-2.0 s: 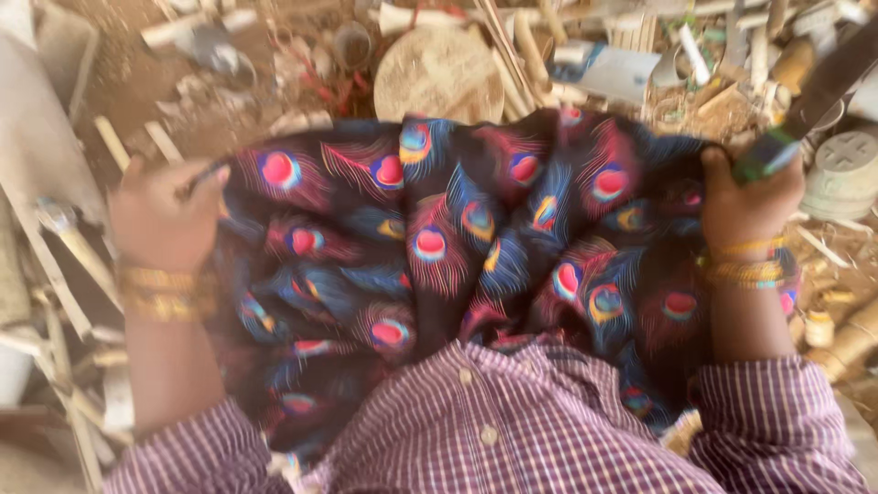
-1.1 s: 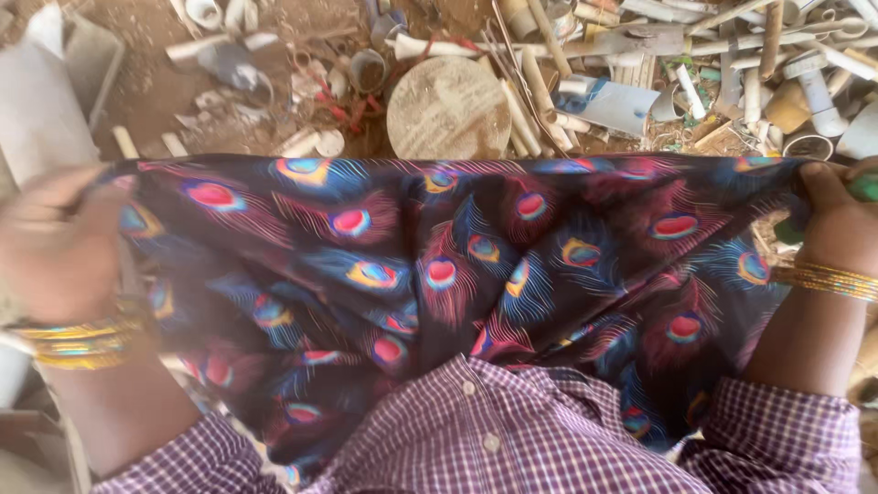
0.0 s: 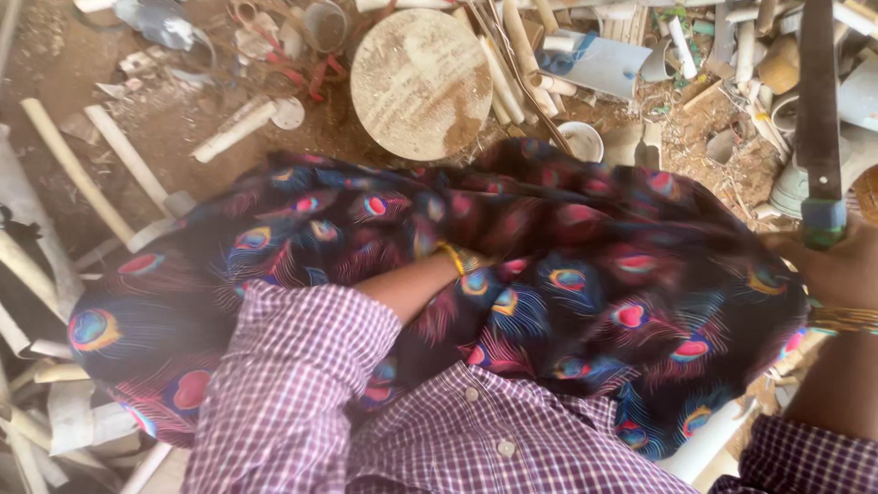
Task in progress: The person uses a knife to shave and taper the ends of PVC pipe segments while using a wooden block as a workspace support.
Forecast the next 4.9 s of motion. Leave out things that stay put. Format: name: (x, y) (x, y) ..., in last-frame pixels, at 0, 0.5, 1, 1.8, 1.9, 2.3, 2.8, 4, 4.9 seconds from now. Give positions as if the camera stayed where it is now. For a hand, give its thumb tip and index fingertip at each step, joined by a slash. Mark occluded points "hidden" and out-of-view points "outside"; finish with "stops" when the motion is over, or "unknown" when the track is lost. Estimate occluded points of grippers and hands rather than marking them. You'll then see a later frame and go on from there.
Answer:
long knife with blue-green handle: (820, 130) (824, 117) (817, 145) (795, 171) (795, 178) (799, 192) (800, 197) (825, 173) outside
short cream PVC pipe segment: (521, 44) (521, 44) (521, 44) (521, 44) (521, 44) (521, 44) (521, 44) (559, 25) outside
left hand: (485, 260)/(478, 236) (467, 267)/(470, 235) (492, 153)/(479, 152) (538, 95)/(536, 99) (559, 134)/(555, 129) (545, 246)/(531, 245) (521, 196)/(528, 184) (574, 86)/(573, 66) (457, 21)/outside
right hand: (771, 234)/(787, 241) (745, 182)/(763, 175) (747, 172)/(748, 168) (738, 171)/(763, 174) (738, 173)/(762, 176) (747, 185)/(774, 188) (752, 189)/(776, 192) (758, 174)/(776, 171) (742, 111)/(756, 99)

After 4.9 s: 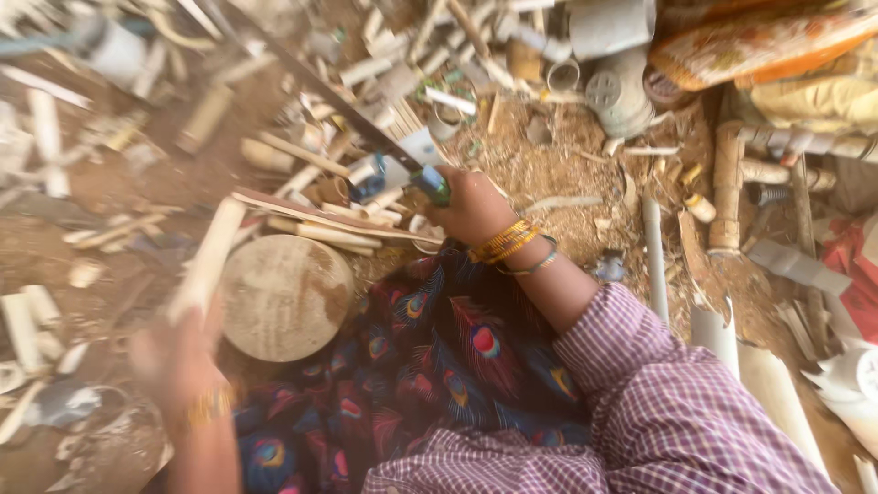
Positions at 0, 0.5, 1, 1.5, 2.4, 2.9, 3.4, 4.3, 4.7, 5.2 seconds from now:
long knife with blue-green handle: (354, 121) (199, 407) (289, 343) (304, 327) (305, 320) (280, 325) (268, 347) (294, 336) (307, 366) (256, 322)
short cream PVC pipe segment: (206, 263) (263, 308) (269, 315) (275, 340) (285, 318) (277, 327) (271, 324) (273, 322) (273, 317) (273, 329)
left hand: (200, 310)/(169, 308) (250, 377)/(256, 364) (254, 374)/(264, 356) (256, 376)/(260, 364) (268, 356)/(288, 355) (260, 367)/(276, 362) (257, 371)/(270, 355) (275, 375)/(260, 358) (273, 378)/(257, 361) (270, 383)/(254, 363)
right hand: (425, 208)/(432, 189) (293, 408)/(299, 378) (308, 364)/(325, 343) (331, 352)/(327, 337) (344, 358)/(333, 340) (329, 353)/(346, 340) (319, 373)/(345, 356) (323, 375)/(336, 351) (320, 377)/(333, 350) (319, 355)/(333, 339)

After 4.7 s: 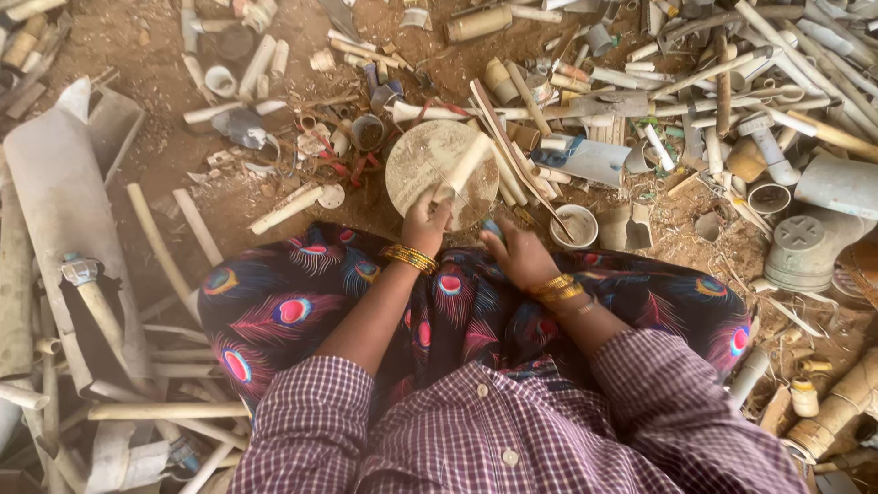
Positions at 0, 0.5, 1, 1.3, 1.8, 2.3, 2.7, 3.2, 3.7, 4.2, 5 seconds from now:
long knife with blue-green handle: (480, 213) (480, 153) (468, 171) (490, 203) (486, 201) (483, 212) (484, 213) (481, 166) (493, 196) (446, 173) (479, 209)
left hand: (449, 202)/(442, 183) (447, 202)/(441, 183) (448, 203)/(444, 186) (448, 208)/(442, 186) (450, 210)/(444, 185) (454, 211)/(445, 188) (452, 209)/(444, 186) (449, 209)/(440, 188) (437, 201)/(437, 188) (435, 196)/(440, 187) (425, 191)/(435, 191)
right hand: (489, 225)/(500, 219) (502, 210)/(507, 212) (493, 209)/(501, 206) (491, 218)/(507, 218) (486, 219)/(507, 219) (484, 224)/(504, 222) (480, 230)/(503, 226) (494, 216)/(513, 220) (492, 215)/(511, 220) (482, 227)/(496, 218) (489, 235)/(482, 211)

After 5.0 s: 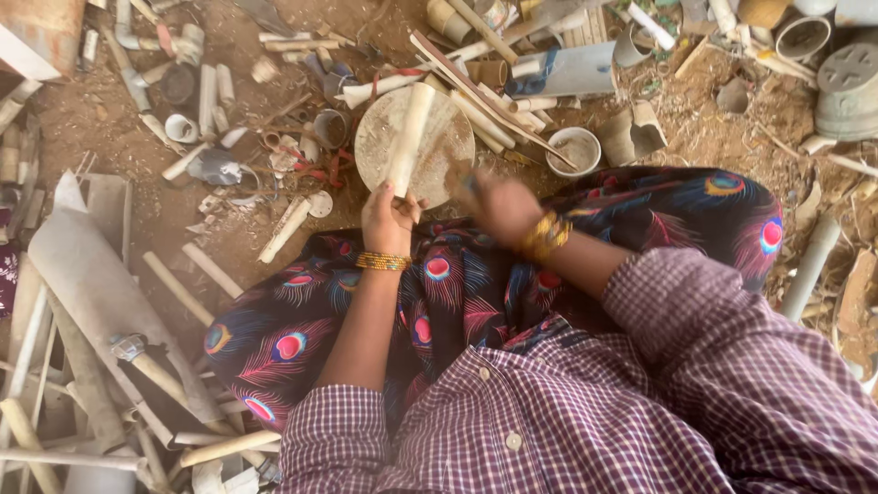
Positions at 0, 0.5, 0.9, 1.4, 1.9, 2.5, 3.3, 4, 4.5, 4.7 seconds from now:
long knife with blue-green handle: (446, 181) (428, 178) (383, 182) (409, 192) (380, 194) (384, 198) (387, 190) (516, 82) (374, 257) (401, 191)
short cream PVC pipe segment: (409, 140) (403, 139) (403, 140) (402, 143) (402, 144) (409, 144) (417, 143) (447, 161) (449, 178) (428, 169)
left hand: (386, 183)/(398, 178) (381, 183)/(400, 178) (379, 184)/(397, 180) (378, 182)/(395, 179) (369, 181)/(390, 174) (371, 183)/(391, 173) (378, 179)/(396, 165) (391, 179)/(413, 181) (424, 188)/(438, 192) (416, 192)/(424, 178)
right hand: (465, 203)/(449, 182) (451, 199)/(471, 182) (447, 211)/(464, 193) (447, 216)/(462, 168) (442, 225)/(463, 207) (441, 228)/(463, 210) (448, 221)/(468, 202) (486, 139)/(497, 145) (452, 242)/(431, 213) (447, 211)/(457, 180)

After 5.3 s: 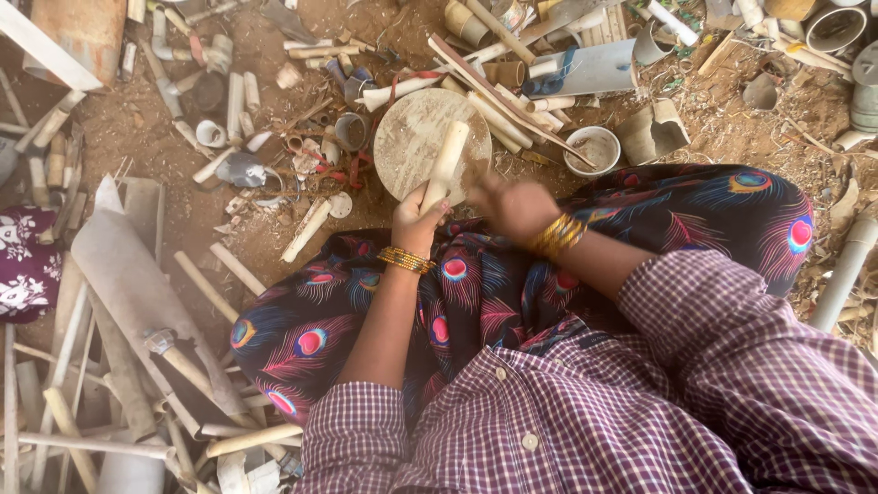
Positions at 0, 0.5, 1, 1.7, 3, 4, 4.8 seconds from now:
long knife with blue-green handle: (446, 192) (451, 145) (449, 180) (468, 147) (505, 94) (460, 165) (466, 163)
short cream PVC pipe segment: (443, 169) (426, 162) (427, 166) (431, 161) (427, 162) (412, 173) (419, 163)
left hand: (446, 200)/(441, 180) (430, 195)/(428, 177) (435, 197)/(432, 179) (432, 198)/(423, 175) (426, 198)/(411, 170) (405, 187)/(416, 183) (394, 181)/(429, 183)
right hand: (475, 204)/(474, 190) (481, 179)/(495, 171) (477, 199)/(489, 186) (484, 183)/(499, 178) (516, 133)/(524, 131) (482, 185)/(498, 178) (476, 200)/(484, 181)

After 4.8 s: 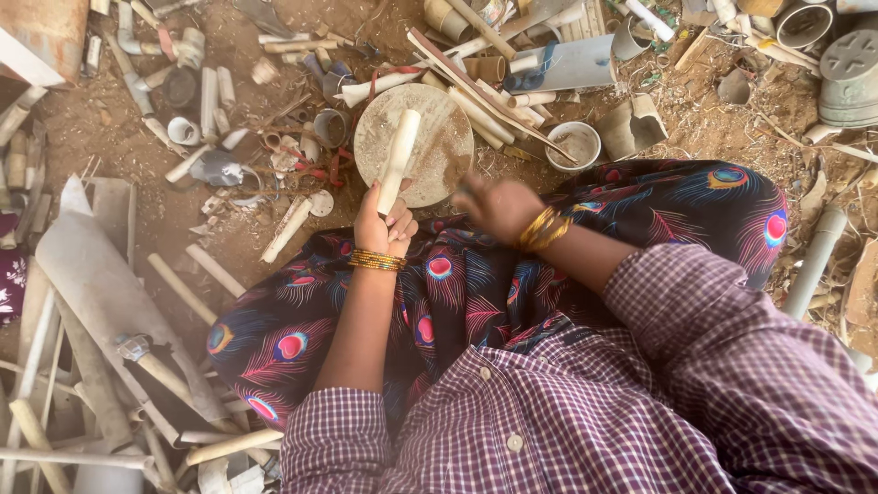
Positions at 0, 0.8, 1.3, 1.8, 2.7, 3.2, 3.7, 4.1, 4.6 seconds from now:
long knife with blue-green handle: (446, 162) (429, 149) (431, 125) (485, 102) (484, 80) (490, 24) (508, 25) (525, 28) outside
short cream PVC pipe segment: (398, 162) (374, 178) hidden hidden hidden hidden hidden hidden hidden
round beige work block: (413, 144) (413, 144) (413, 144) (413, 144) (423, 141) (395, 116) (404, 104) (397, 111) (398, 112)
left hand: (373, 180)/(409, 182) (370, 187)/(385, 198) (106, 359)/(115, 350) (315, 139)/(306, 138) (354, 166)/(370, 179) (363, 137)/(313, 119) (406, 115)/(324, 90) (415, 127)/(334, 87) (411, 129)/(332, 91)
right hand: (456, 199)/(463, 180) (463, 193)/(479, 185) (465, 183)/(482, 182) (491, 164)/(501, 157) (480, 154)/(487, 151) (465, 108)/(470, 98) (486, 53)/(494, 46) (529, 61)/(531, 44) (526, 61)/(535, 56)

